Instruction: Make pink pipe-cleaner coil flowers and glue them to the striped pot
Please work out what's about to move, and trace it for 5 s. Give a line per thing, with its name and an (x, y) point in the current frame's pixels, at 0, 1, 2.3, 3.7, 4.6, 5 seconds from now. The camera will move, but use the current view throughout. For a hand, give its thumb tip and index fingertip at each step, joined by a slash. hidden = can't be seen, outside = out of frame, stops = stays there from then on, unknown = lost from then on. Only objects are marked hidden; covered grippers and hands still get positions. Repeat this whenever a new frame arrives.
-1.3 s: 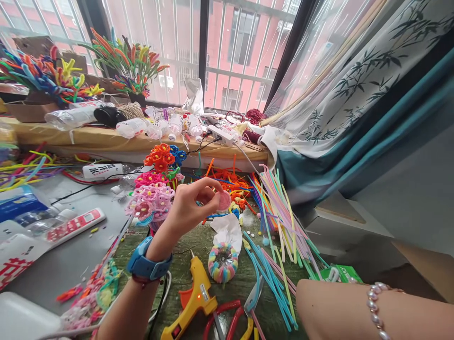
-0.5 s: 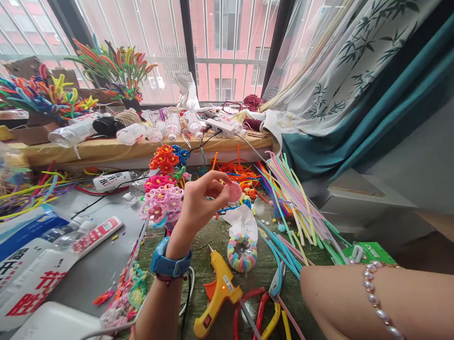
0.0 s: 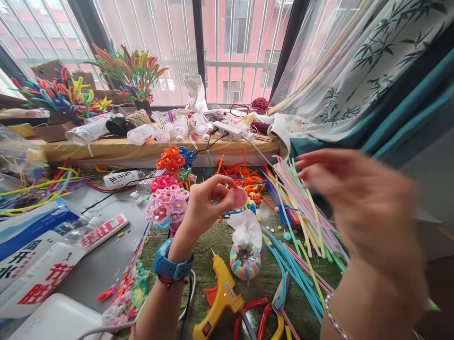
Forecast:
right hand: (302, 170)/(297, 158) (234, 190)/(229, 187) (233, 191)/(233, 189) stops

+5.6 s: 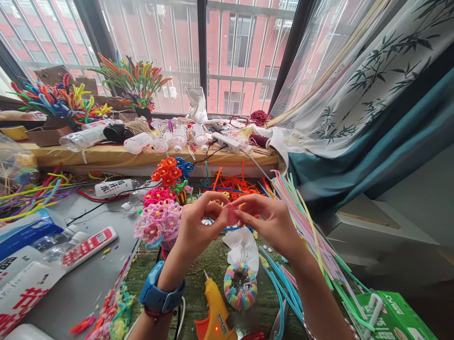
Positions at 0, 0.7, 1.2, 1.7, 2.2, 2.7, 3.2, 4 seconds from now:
pink pipe-cleaner coil: (231, 214) (232, 212) (237, 222) (249, 283) (300, 325) (315, 299) (324, 302) (308, 294)
left hand: (230, 211)/(229, 206) (229, 207)/(231, 202) (237, 214)/(235, 225) (252, 276)/(249, 300) (245, 320)/(246, 329) (280, 319)/(279, 326) (279, 308)/(279, 315) (293, 309)/(291, 326)
right hand: (232, 214)/(231, 208) (233, 211)/(233, 212) (237, 214)/(236, 220) (253, 285)/(243, 281) (305, 329)/(292, 326) (317, 305)/(308, 297) (329, 298)/(315, 299) (311, 290)/(300, 290)

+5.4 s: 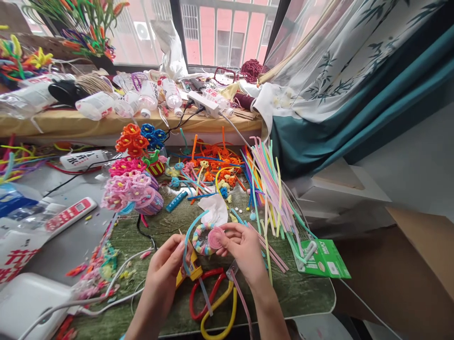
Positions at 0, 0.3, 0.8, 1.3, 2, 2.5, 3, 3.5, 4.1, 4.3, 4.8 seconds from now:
pink pipe-cleaner coil: (216, 238) (208, 238) (203, 238) (205, 236) (221, 228) (229, 237) (226, 227) (207, 221) (203, 200) (205, 203) (201, 204)
light blue pipe cleaner: (189, 231) (183, 229) (178, 232) (178, 234) (190, 236) (191, 244) (192, 241) (184, 225) (181, 198) (189, 196) (187, 195)
left hand: (189, 242)/(189, 254) (182, 241)/(184, 248) (177, 240)/(180, 250) (177, 240)/(180, 249) (185, 244)/(189, 256) (190, 243)/(193, 251) (189, 237)/(190, 244) (178, 225)/(182, 231) (182, 202)/(186, 206) (186, 200)/(188, 205) (181, 194)/(182, 199)
right hand: (215, 232)/(218, 232) (202, 233)/(206, 235) (201, 232)/(209, 234) (204, 231)/(210, 230) (223, 226)/(220, 224) (232, 233)/(227, 235) (227, 225)/(225, 226) (206, 218)/(204, 218) (200, 200)/(203, 200) stops

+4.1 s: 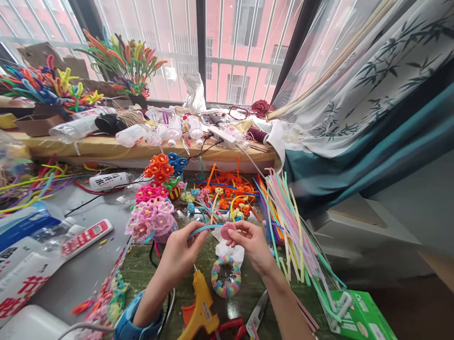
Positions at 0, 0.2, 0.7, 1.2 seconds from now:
left hand: (206, 233)/(209, 236) (211, 230)/(211, 236) (206, 224)/(206, 228) (196, 225)/(199, 230)

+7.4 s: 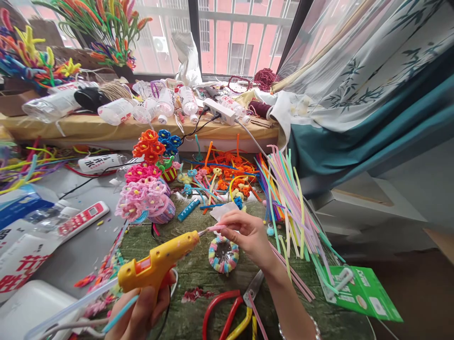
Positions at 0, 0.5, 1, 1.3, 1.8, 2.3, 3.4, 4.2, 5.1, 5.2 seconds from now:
light blue pipe cleaner: hidden hidden (168, 299) (186, 284) (186, 243) (202, 232) (204, 230) (203, 224) stops
yellow hot glue gun: hidden hidden (177, 265) (191, 261) (199, 263) stops
right hand: (218, 233)/(218, 228) (219, 231)/(219, 228) (227, 224)/(225, 222) (223, 226)/(224, 225) (217, 232)/(215, 231) (218, 235)/(216, 232) (217, 236)/(215, 233) (216, 236)/(218, 219) (215, 235)/(217, 220) (214, 236)/(215, 224)

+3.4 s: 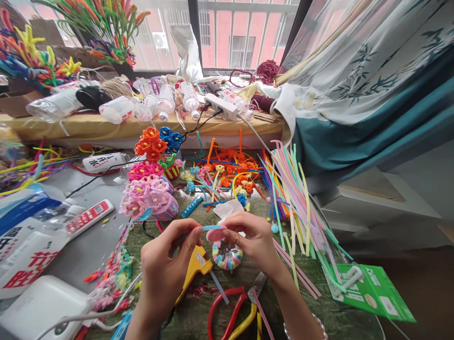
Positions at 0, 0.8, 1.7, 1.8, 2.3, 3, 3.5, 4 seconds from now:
left hand: (199, 232)/(201, 235) (198, 228)/(201, 224) (197, 228)/(200, 223) (197, 224)/(201, 221) (203, 223)/(207, 221) (203, 226)/(203, 224) (199, 230)/(204, 222) (206, 234)/(211, 233)
right hand: (220, 234)/(218, 231) (219, 234)/(220, 216) (218, 232)/(220, 218) (217, 233)/(218, 221) (217, 232)/(218, 224) (218, 231)/(217, 228) (222, 228)/(221, 225) (224, 228)/(222, 224)

